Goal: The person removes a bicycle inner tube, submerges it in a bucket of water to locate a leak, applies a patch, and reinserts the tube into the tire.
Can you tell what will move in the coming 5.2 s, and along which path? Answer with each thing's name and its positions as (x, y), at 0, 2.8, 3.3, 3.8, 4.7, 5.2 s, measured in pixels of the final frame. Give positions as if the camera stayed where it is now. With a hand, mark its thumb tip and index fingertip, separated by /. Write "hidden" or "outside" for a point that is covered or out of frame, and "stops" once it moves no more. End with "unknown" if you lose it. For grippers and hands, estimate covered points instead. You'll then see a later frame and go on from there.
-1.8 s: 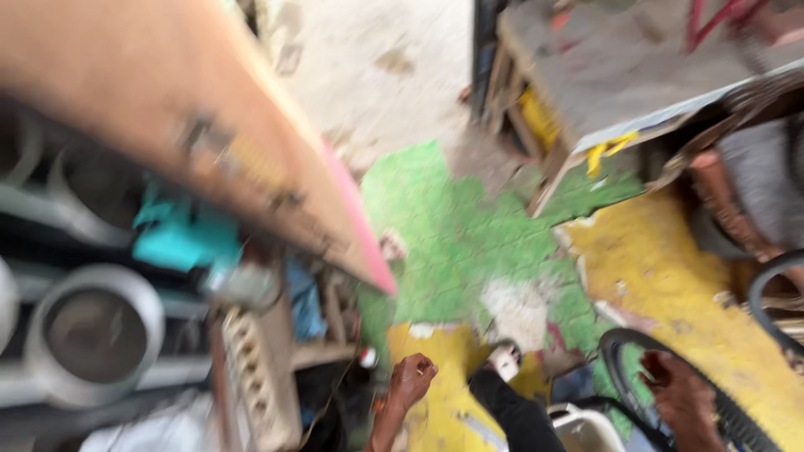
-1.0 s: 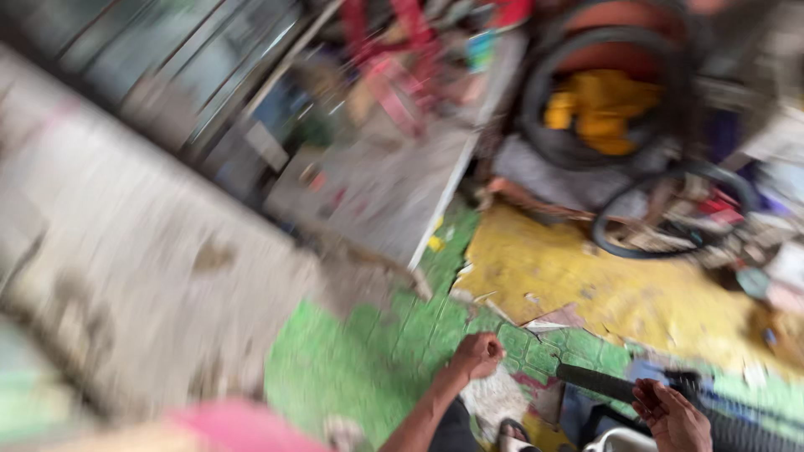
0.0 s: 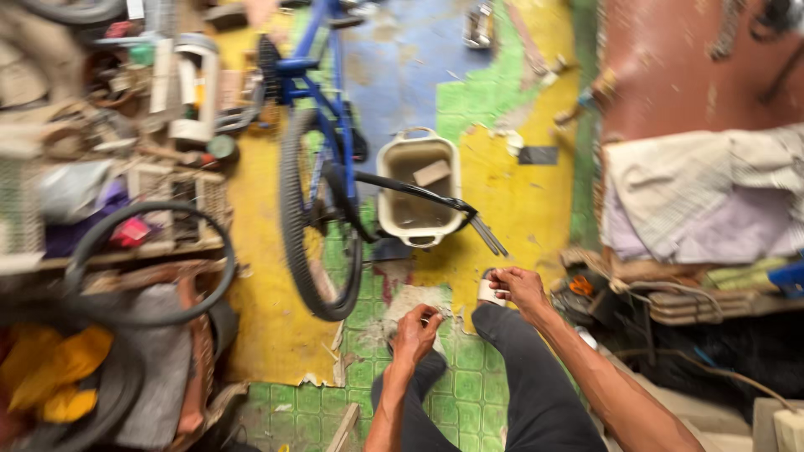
red oval lid: hidden hidden hidden (570, 374) (527, 239) (520, 234)
left hand: (439, 315)/(435, 313) (462, 252)/(464, 251) (469, 217)/(465, 210) (462, 209)/(459, 202) (463, 218)/(461, 211) (463, 207)/(462, 200)

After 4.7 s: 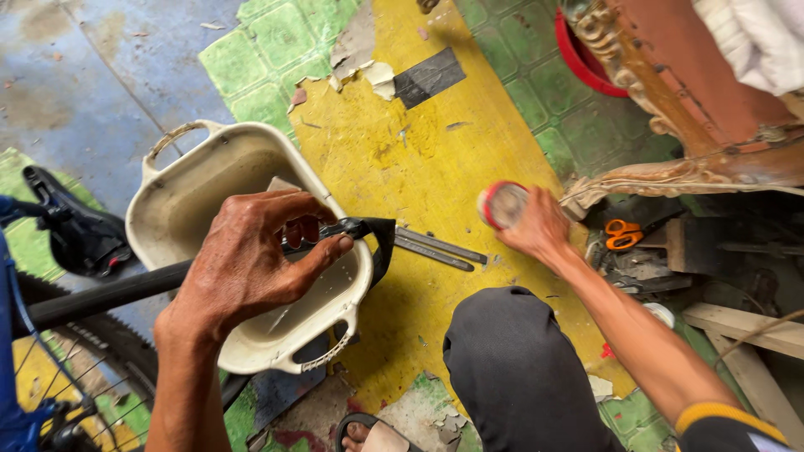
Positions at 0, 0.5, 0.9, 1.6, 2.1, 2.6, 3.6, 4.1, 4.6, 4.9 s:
red oval lid: (504, 205) (489, 202) (489, 202) (489, 202) (489, 202) (469, 204) (535, 184) stops
small oval container of repair parts: (505, 210) (489, 206) (489, 206) (489, 206) (489, 206) (472, 208) (446, 206) stops
white bottle with red cap: (657, 316) (657, 316) (628, 319) (527, 161) (498, 106) stops
left hand: (343, 243)/(329, 228) (338, 217)/(330, 204) (322, 212)/(310, 210) (324, 215)/(318, 209) (371, 224)/(358, 221) (457, 225)/(427, 204) (446, 242)/(426, 217) (449, 241)/(431, 219) stops
right hand: (501, 236)/(532, 191) (617, 359)/(599, 312) (637, 348)/(607, 310) (525, 185)/(539, 138) (490, 128)/(526, 91) (447, 187)/(449, 176) (492, 175)/(486, 167) (465, 204)/(458, 197) (461, 205)/(456, 199) (452, 205)/(457, 202)

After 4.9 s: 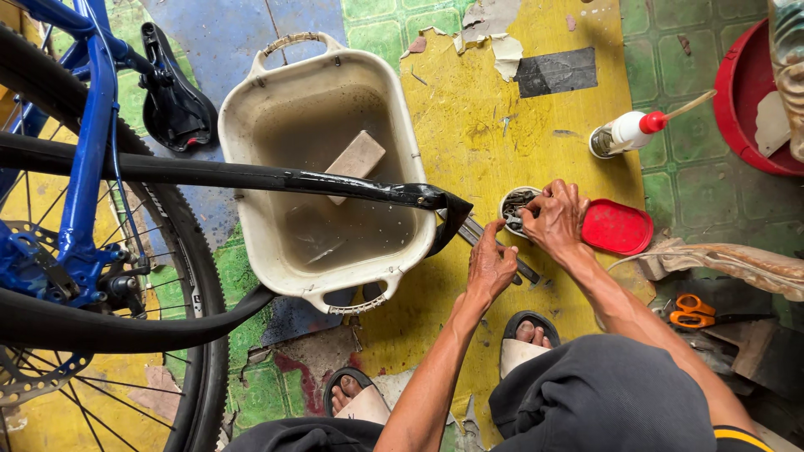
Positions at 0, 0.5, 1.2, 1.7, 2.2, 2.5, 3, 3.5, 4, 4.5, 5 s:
black bicycle inner tube: (286, 180) (286, 180) (286, 180) (286, 180) (286, 180) (286, 180) (286, 180) (300, 180) (301, 194) (319, 209) (321, 215)
left hand: (512, 248)/(502, 221) (507, 246)/(497, 221) (503, 246)/(495, 226) (503, 244)/(498, 229) (505, 240)/(503, 229) (517, 229)/(516, 218) (356, 189)/(356, 188) (362, 183)/(373, 179) (350, 184)/(357, 190) (353, 197)/(358, 201) (350, 202)/(354, 210)
right hand: (524, 214)/(530, 213) (524, 214)/(523, 208) (520, 214)/(518, 207) (521, 213)/(515, 204) (528, 193)/(531, 191) (548, 181)/(546, 180) (462, 151)/(457, 138) (380, 152)/(382, 156) (405, 199)/(392, 194) (400, 202)/(389, 197) (396, 204)/(386, 198)

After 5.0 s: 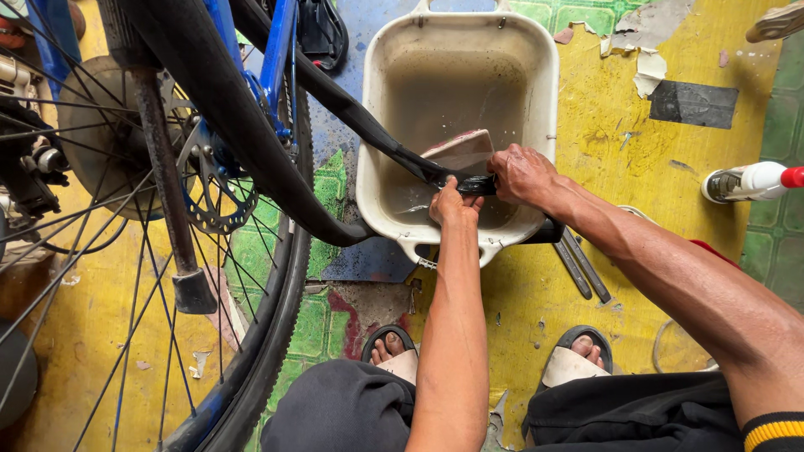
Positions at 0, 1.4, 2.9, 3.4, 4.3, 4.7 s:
black bicycle inner tube: (423, 169) (426, 152) (424, 158) (426, 158) (406, 162) (409, 148)
left hand: (449, 168)/(447, 177) (475, 145)/(474, 129) (478, 147)/(471, 128) (477, 145)/(473, 133) (437, 142)/(451, 136) (443, 139)/(461, 137)
right hand: (500, 181)/(491, 173) (507, 152)/(497, 137) (500, 159)/(499, 156) (505, 161)/(500, 137) (523, 189)/(530, 181) (538, 114)/(551, 111)

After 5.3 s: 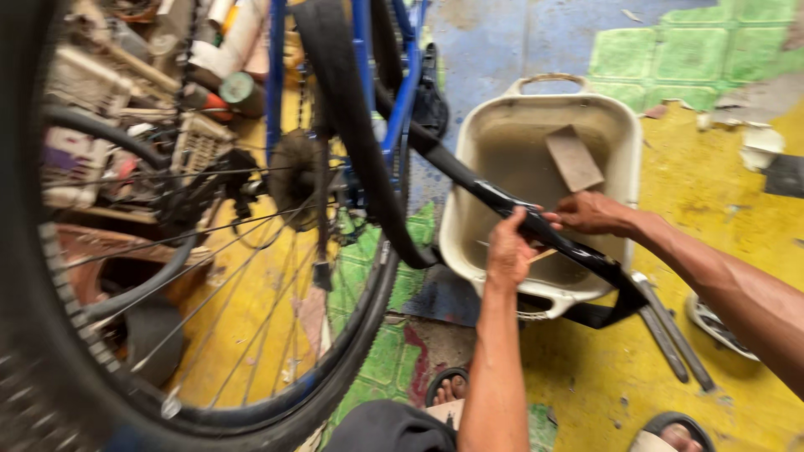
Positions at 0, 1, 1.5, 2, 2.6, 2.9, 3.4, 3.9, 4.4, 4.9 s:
black bicycle inner tube: (490, 195) (494, 206) (475, 271) (440, 214) stops
cream plastic basin with handles: (544, 197) (544, 197) (544, 197) (536, 203) (548, 198) (584, 181) (660, 140) (731, 104) (773, 88) (781, 81)
small wooden matchstick: (543, 256) (549, 259) (504, 342) hidden hidden hidden (472, 309) stops
left hand: (521, 195)/(542, 197) (506, 189)/(507, 225) (462, 184)/(444, 177) (465, 206)/(440, 201) (460, 223)/(454, 216) (490, 211)/(487, 201) (554, 171)/(557, 158) (613, 133)/(610, 119) (655, 114)/(656, 98) (619, 97)/(618, 99)
right hand: (548, 214)/(553, 217) (567, 254)/(579, 251) (527, 337)/(534, 328) (595, 191)/(629, 159) (630, 179)/(637, 188) (670, 163)/(676, 173) (754, 126)/(764, 132) outside outside outside

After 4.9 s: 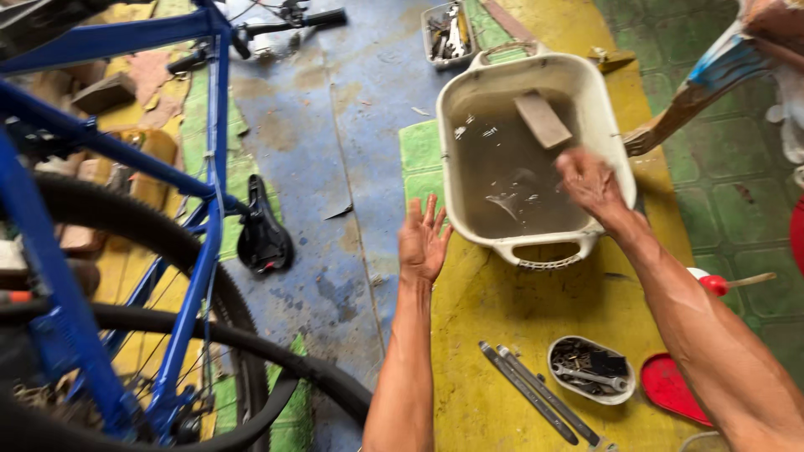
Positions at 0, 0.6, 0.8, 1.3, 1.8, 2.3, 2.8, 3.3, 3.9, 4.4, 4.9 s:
left hand: (416, 202)/(424, 193) (388, 222)/(424, 195) (379, 215)/(421, 183) (338, 235)/(368, 199) (335, 232)/(375, 191) (378, 229)/(431, 183) (400, 227)/(447, 204) (444, 228)/(461, 217) (461, 257)/(447, 243) (431, 276)/(421, 265) (436, 283)/(424, 275)
right hand: (564, 164)/(561, 167) (517, 176)/(515, 172) (464, 225)/(464, 223) (422, 278)/(420, 274) (415, 285)/(413, 282) (409, 262)/(414, 253) (534, 179)/(530, 181) (512, 185)/(519, 191) (530, 193)/(530, 179) (466, 258)/(469, 255) (494, 265)/(500, 267)

